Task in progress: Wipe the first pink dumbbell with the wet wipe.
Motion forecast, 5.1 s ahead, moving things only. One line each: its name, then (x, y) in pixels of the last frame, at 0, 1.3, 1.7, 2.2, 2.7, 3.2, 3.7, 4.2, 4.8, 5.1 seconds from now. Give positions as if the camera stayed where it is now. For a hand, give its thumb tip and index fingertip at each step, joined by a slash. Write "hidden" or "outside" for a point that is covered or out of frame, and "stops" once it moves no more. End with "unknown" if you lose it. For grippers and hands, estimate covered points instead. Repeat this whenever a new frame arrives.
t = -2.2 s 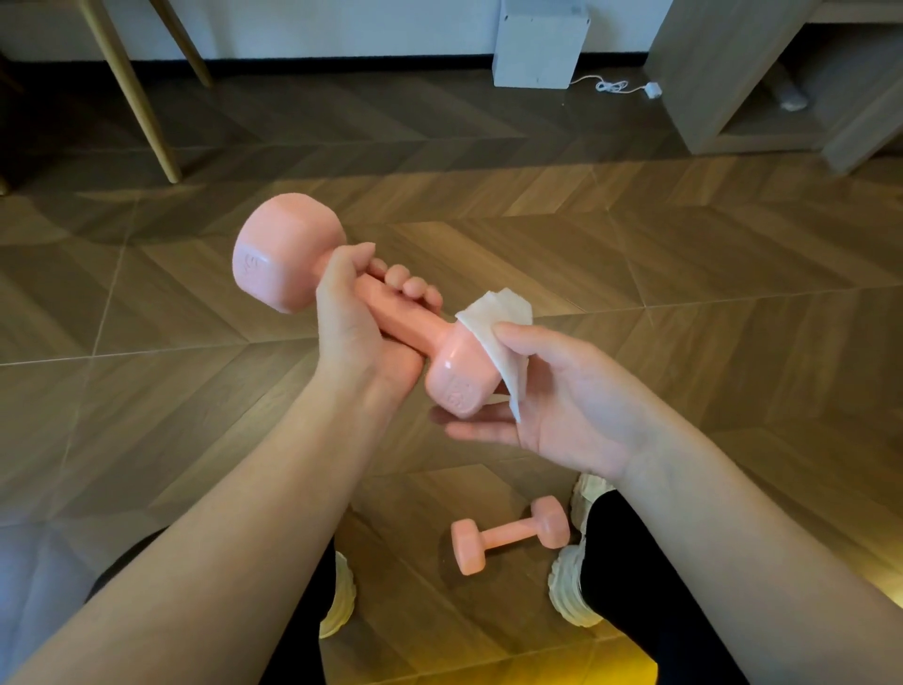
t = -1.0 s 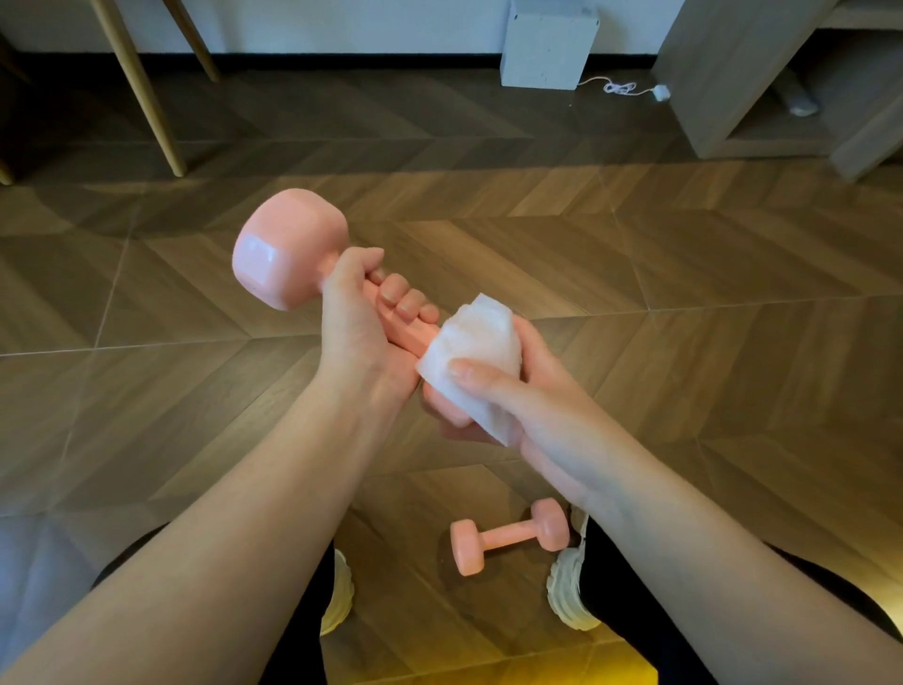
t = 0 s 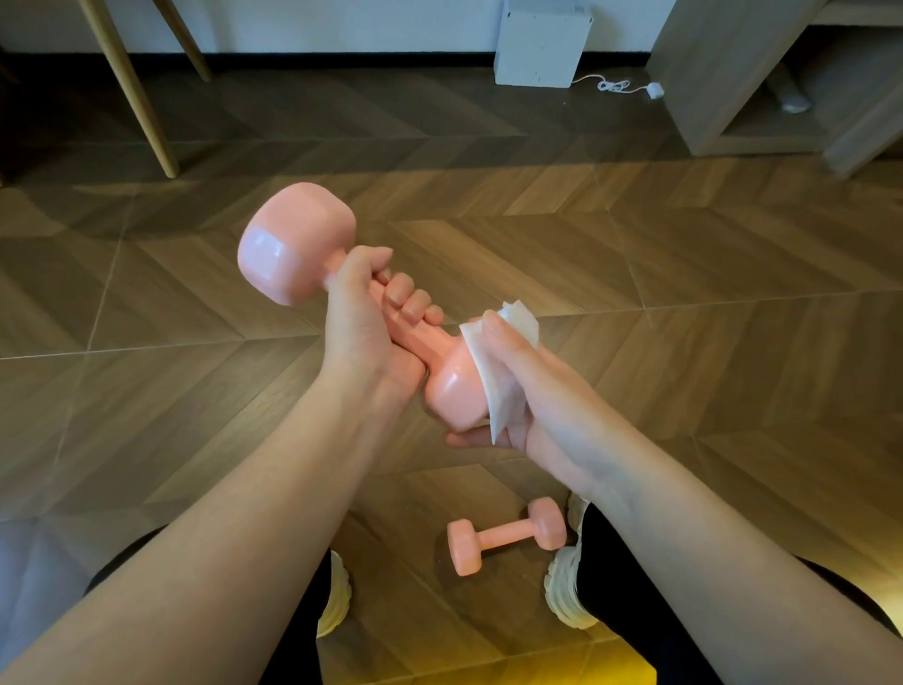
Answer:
white wet wipe: (498, 362) (496, 355) (503, 366) (499, 359) (511, 345) (493, 360) (500, 344) (488, 349) (491, 359) (487, 357)
left hand: (397, 254)/(379, 280) (380, 247)/(364, 275) (387, 245)/(372, 275) (391, 249)/(376, 278) (386, 246)/(370, 276) (382, 246)/(367, 275) (391, 246)/(378, 272) (373, 246)/(363, 275) (369, 250)/(359, 276) (377, 249)/(364, 276)
right hand: (474, 321)/(450, 338) (462, 351)/(446, 322) (466, 348)/(453, 330) (473, 347)/(451, 328) (475, 336)/(458, 329) (463, 358)/(442, 349) (476, 350)/(464, 332) (465, 340)/(455, 323) (463, 361)/(456, 319) (465, 334)/(456, 318)

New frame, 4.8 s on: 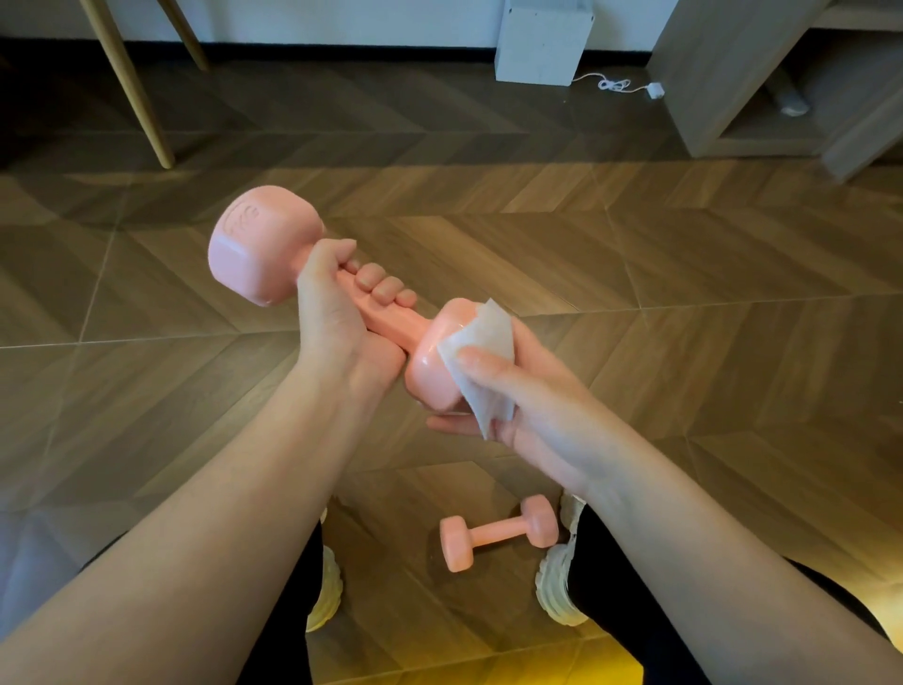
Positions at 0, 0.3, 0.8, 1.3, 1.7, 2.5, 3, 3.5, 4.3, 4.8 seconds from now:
pink dumbbell: (357, 298) (359, 295) (362, 296) (364, 297) (367, 300) (374, 289) (368, 298) (379, 302) (359, 289) (378, 290)
white wet wipe: (483, 356) (478, 354) (476, 359) (476, 357) (474, 354) (513, 338) (492, 350) (489, 360) stops
left hand: (362, 244)/(351, 270) (369, 243)/(356, 270) (372, 248)/(358, 274) (374, 236)/(363, 269) (379, 244)/(364, 273) (388, 236)/(374, 268) (384, 243)/(368, 270) (399, 249)/(381, 276) (367, 232)/(349, 266) (399, 241)/(380, 267)
right hand: (455, 357)/(449, 315) (457, 330)/(449, 314) (444, 332)/(451, 315) (451, 330)/(460, 309) (444, 351)/(458, 310) (488, 308)/(454, 318) (477, 317)/(460, 312) (466, 328)/(455, 328) (479, 348)/(461, 304) (457, 332)/(455, 320)

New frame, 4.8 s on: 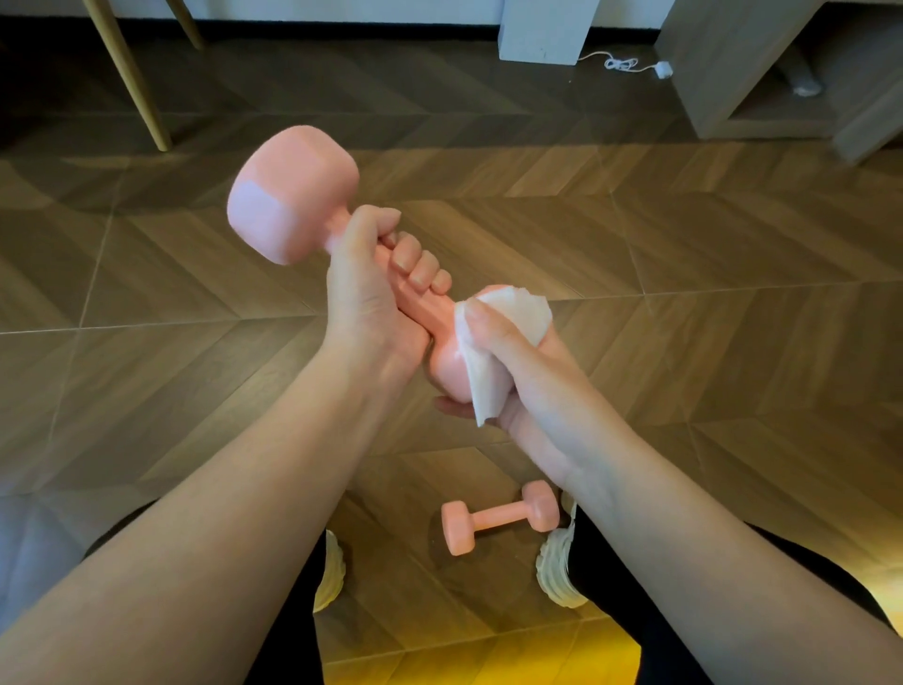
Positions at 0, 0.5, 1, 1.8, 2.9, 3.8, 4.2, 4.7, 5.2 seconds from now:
pink dumbbell: (381, 270) (380, 278) (368, 276) (391, 276) (391, 279) (400, 284) (393, 301) (405, 310) (409, 310)
white wet wipe: (495, 342) (496, 344) (485, 348) (505, 345) (508, 350) (500, 363) (488, 375) (488, 396) (476, 393)
left hand: (402, 220)/(383, 246) (395, 212)/(382, 244) (383, 225)/(366, 251) (407, 223)/(391, 249) (413, 226)/(395, 252) (426, 232)/(403, 260) (415, 244)/(393, 266) (436, 262)/(414, 284) (440, 267)/(414, 285)
right hand: (462, 312)/(459, 302) (461, 333)/(464, 310) (449, 358)/(456, 305) (478, 306)/(466, 312) (487, 308)/(454, 324) (472, 303)/(477, 306) (537, 389)/(493, 338) (469, 437)/(474, 368) (467, 454)/(459, 370)

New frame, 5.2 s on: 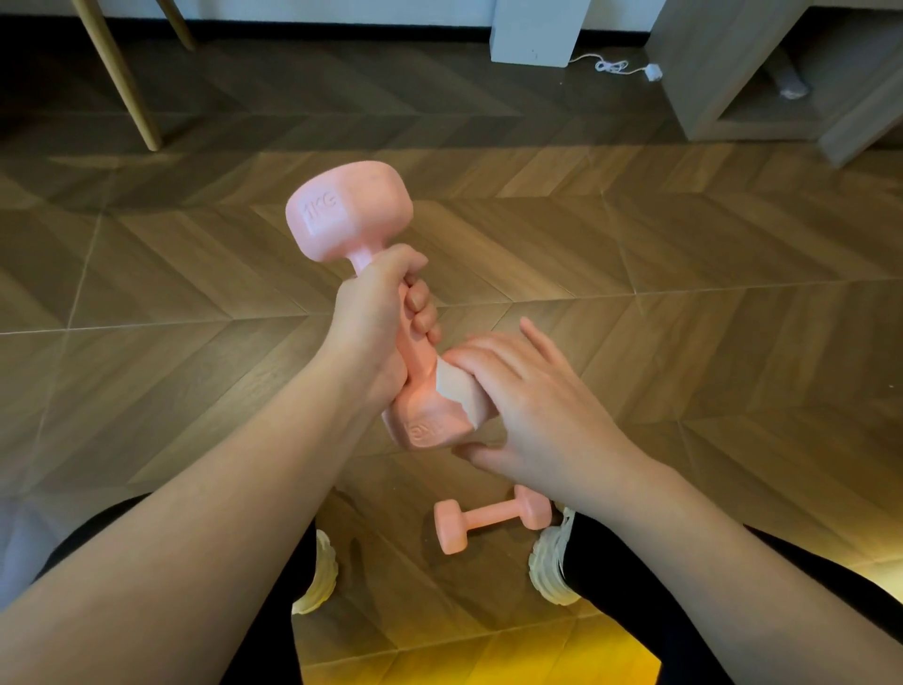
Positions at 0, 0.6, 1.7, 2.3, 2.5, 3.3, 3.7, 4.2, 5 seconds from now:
pink dumbbell: (395, 308) (406, 313) (408, 309) (418, 320) (425, 306) (414, 309) (416, 305) (418, 286) (411, 295)
white wet wipe: (463, 390) (465, 385) (465, 374) (464, 372) (480, 369) (460, 366) (460, 359) (482, 355) (457, 352)
left hand: (426, 265)/(400, 283) (443, 272)/(419, 292) (447, 252)/(420, 275) (451, 267)/(427, 283) (462, 259)/(450, 269) (449, 248)/(427, 267) (450, 247)/(429, 266) (456, 231)/(443, 248) (447, 240)/(424, 261)
right hand: (454, 450)/(445, 367) (458, 440)/(445, 376) (456, 428)/(461, 380) (448, 446)/(461, 399) (461, 420)/(483, 378) (431, 436)/(461, 390) (430, 434)/(461, 390) (471, 404)/(477, 344) (434, 427)/(448, 383)

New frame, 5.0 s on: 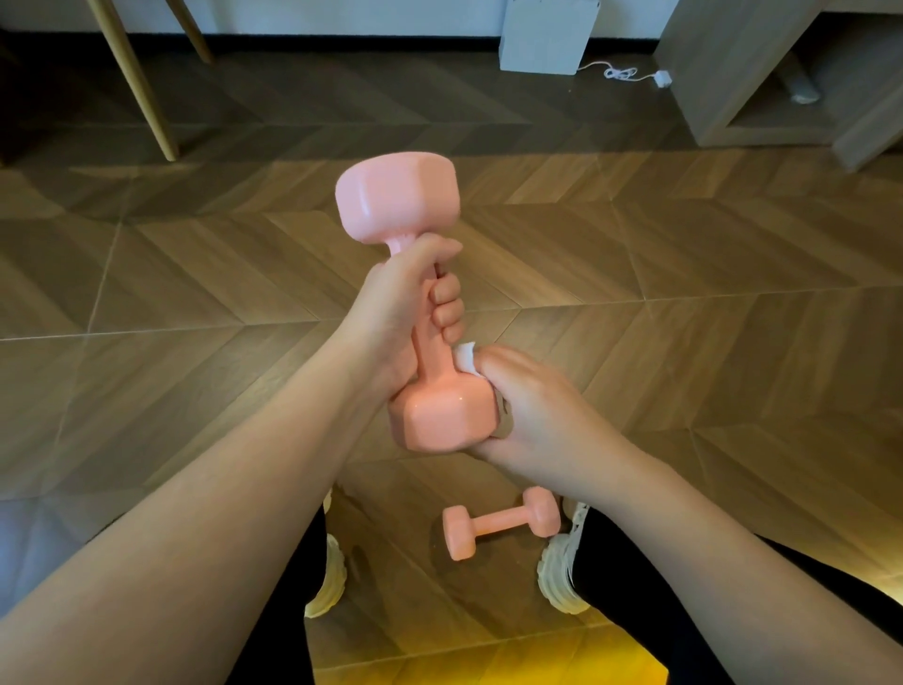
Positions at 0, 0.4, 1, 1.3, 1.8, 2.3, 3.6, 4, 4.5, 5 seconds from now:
white wet wipe: (467, 360) (473, 359) (465, 361) (469, 361) (472, 358) (494, 370) (467, 349) (463, 355) (469, 367) (454, 363)
right hand: (444, 434)/(458, 390) (458, 424)/(472, 378) (436, 435)/(464, 382) (438, 443)/(462, 388) (466, 423)/(471, 374) (478, 406)/(488, 366) (451, 410)/(465, 356) (446, 415)/(464, 367) (448, 416)/(463, 361) (428, 444)/(452, 397)

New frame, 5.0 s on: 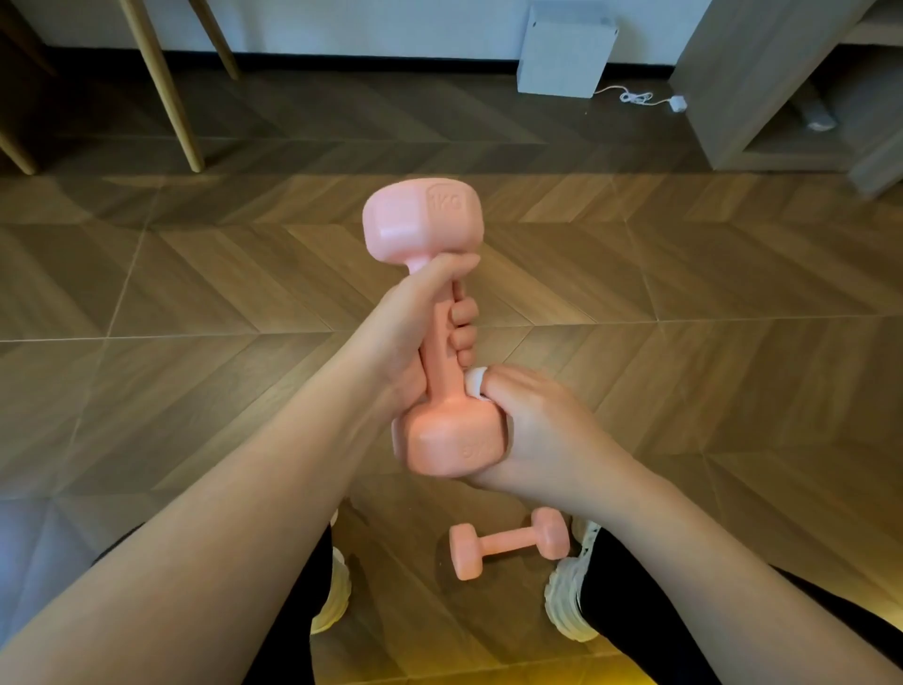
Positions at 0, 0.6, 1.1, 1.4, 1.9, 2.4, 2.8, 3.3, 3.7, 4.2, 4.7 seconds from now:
pink dumbbell: (437, 329) (417, 329) (432, 377) (449, 393) (445, 393) (456, 412) (457, 406) (458, 417) (466, 413) (461, 397) (471, 400)
white wet wipe: (476, 383) (507, 372) (551, 338) (551, 309) (554, 327) (556, 318) (581, 341) (568, 341) (573, 330) (595, 358) (572, 319)
left hand: (482, 265)/(454, 294) (448, 221)/(445, 291) (496, 339)/(458, 364) (546, 397)/(494, 393) (544, 389)/(494, 391) (543, 378)/(508, 400) (510, 333)/(481, 396) (527, 348)/(497, 404) (541, 388)/(506, 415) (513, 327)/(491, 388) (533, 361)/(506, 408)
right hand: (448, 463)/(474, 418) (517, 374)/(502, 370) (551, 335)/(513, 315) (555, 321)/(512, 305) (563, 334)/(521, 330) (567, 327)/(517, 338) (583, 339)/(548, 367) (571, 349)/(520, 334) (577, 336)/(526, 321) (597, 340)/(563, 371) (580, 334)/(537, 312)

